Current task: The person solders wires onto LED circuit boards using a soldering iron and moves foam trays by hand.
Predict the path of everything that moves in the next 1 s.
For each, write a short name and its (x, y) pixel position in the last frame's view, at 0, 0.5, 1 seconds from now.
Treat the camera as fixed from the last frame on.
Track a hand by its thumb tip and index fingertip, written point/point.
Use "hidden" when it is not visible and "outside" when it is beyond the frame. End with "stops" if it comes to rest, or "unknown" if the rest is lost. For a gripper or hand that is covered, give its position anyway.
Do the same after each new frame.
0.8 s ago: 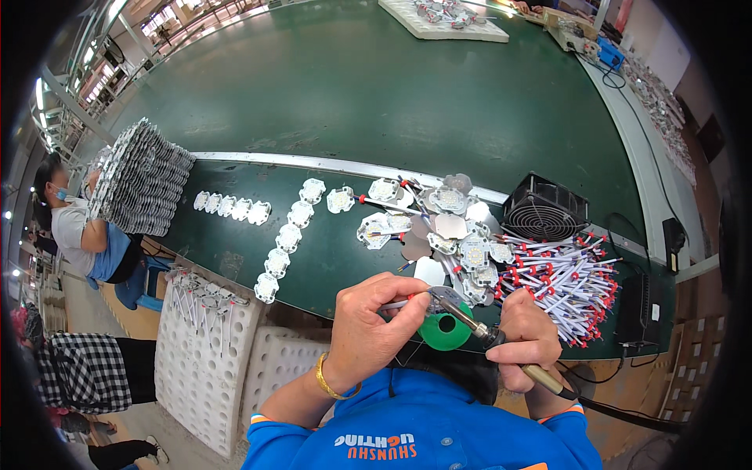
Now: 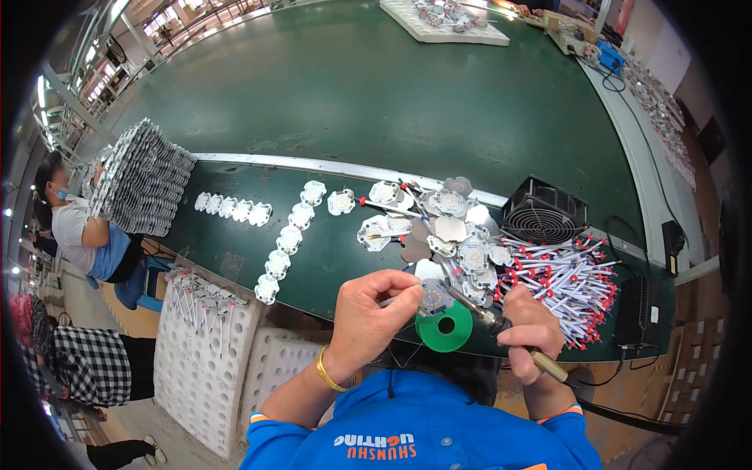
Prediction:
soldering iron: (512, 335) (476, 295) (472, 296)
right hand: (505, 338)/(504, 335) (459, 302)/(465, 284) (452, 297)/(459, 289)

